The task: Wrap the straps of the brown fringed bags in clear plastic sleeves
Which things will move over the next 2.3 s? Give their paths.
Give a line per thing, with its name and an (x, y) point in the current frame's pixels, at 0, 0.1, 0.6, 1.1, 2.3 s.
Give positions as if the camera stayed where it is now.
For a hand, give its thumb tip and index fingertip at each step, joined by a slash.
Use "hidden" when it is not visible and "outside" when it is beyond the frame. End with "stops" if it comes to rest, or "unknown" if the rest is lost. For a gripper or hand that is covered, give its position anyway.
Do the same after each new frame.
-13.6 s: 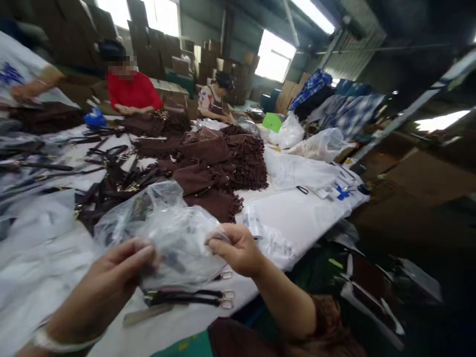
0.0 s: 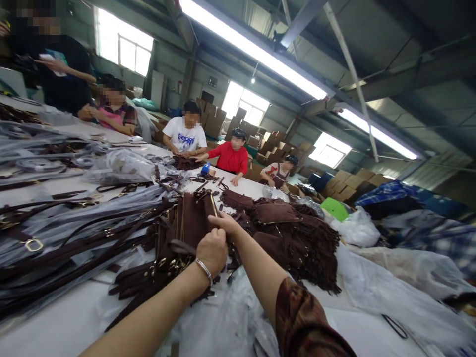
stack of brown fringed bags: (187, 228) (189, 230) (199, 249) stops
brown fringed bag: (208, 210) (210, 215) (229, 223) (250, 251) (243, 306)
left hand: (224, 240)/(224, 239) (234, 250)/(233, 249) (191, 210)/(190, 209) (251, 218)/(234, 221) (242, 345)/(253, 347)
right hand: (210, 225)/(210, 221) (217, 228)/(216, 225) (255, 235)/(250, 226) (256, 238)/(246, 228) (252, 297)/(243, 291)

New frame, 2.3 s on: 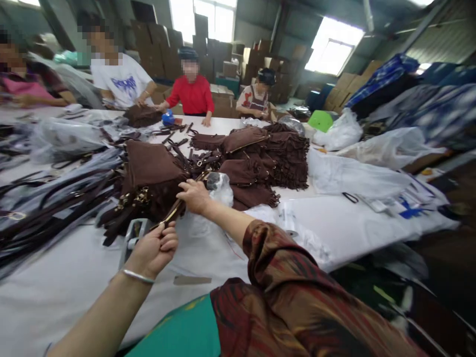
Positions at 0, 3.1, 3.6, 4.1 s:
clear plastic bag of sleeves: (219, 190) (217, 199) (216, 201) (218, 204)
brown fringed bag: (170, 206) (180, 239) (173, 245) (166, 245)
left hand: (168, 226)/(172, 224) (180, 274)/(180, 270) (177, 278)/(176, 273) (179, 266)/(181, 260)
right hand: (185, 201)/(178, 199) (221, 197)/(223, 197) (222, 195)/(222, 197) (181, 261)/(184, 269)

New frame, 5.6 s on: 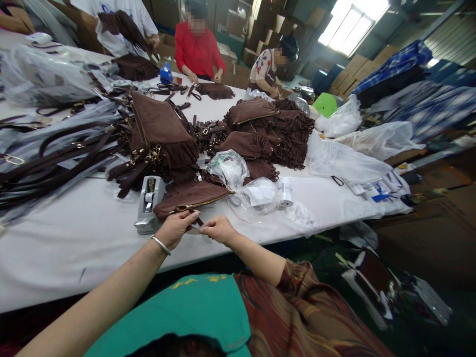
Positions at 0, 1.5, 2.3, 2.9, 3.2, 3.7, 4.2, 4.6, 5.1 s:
brown fringed bag: (190, 196) (193, 208) (194, 208) (193, 207) (193, 208) (172, 210) (185, 201) (170, 193) (170, 193)
grey tape dispenser: (150, 203) (150, 203) (150, 203) (150, 203) (150, 203) (144, 208) (145, 178) (211, 217) (223, 231)
small clear plastic sleeve: (198, 224) (198, 250) (201, 248) (195, 247) (192, 239) (171, 235) (159, 226) (150, 206) (135, 197)
left hand: (199, 215)/(199, 215) (198, 241)/(196, 243) (200, 241)/(199, 246) (193, 238)/(195, 238) (189, 236)/(192, 240) (172, 231)/(173, 239) (161, 223)/(162, 227) (152, 203)/(150, 206) (135, 197)/(132, 197)
right hand: (199, 231)/(200, 233) (193, 239)/(199, 247) (196, 241)/(199, 243) (195, 235)/(198, 239) (171, 206)/(172, 203) (147, 188)/(151, 187) (164, 162)/(156, 151) (220, 200)/(213, 192) (227, 213)/(220, 208)

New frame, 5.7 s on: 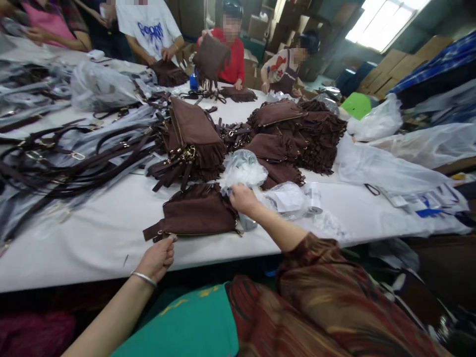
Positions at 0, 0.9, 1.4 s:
brown fringed bag: (198, 212) (164, 217) (161, 220)
small clear plastic sleeve: (173, 238) (176, 244) (177, 254)
left hand: (176, 236)/(175, 240) (178, 242)/(179, 247) (172, 246)/(179, 245)
right hand: (229, 202)/(228, 200) (188, 216)/(189, 219) (179, 242)/(176, 243)

